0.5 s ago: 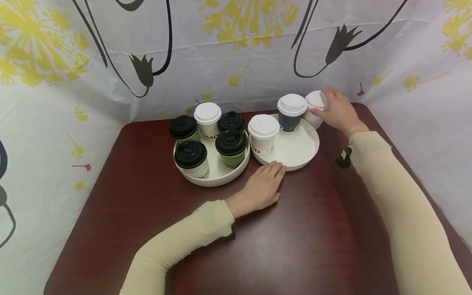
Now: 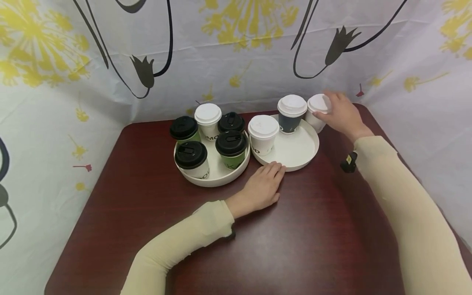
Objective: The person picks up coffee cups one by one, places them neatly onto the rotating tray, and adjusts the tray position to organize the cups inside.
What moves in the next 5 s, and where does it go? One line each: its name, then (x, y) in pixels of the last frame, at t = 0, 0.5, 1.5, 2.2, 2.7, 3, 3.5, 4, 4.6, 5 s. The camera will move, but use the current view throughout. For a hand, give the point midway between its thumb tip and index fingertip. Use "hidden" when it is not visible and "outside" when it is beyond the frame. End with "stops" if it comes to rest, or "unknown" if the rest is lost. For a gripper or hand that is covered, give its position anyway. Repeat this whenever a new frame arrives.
white paper coffee cup with white lid: (318, 111) (323, 117) (333, 128) (338, 137) (336, 137) (331, 135) (316, 134) (310, 137) (307, 141) (305, 143)
right hand: (324, 101) (330, 106) (341, 119) (347, 128) (345, 128) (340, 127) (325, 126) (318, 130) (314, 133) (313, 136)

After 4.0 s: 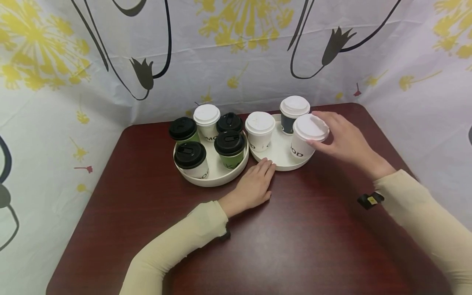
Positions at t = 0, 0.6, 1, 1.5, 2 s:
right hand: (315, 128) (312, 132) (311, 134) (309, 136) unknown

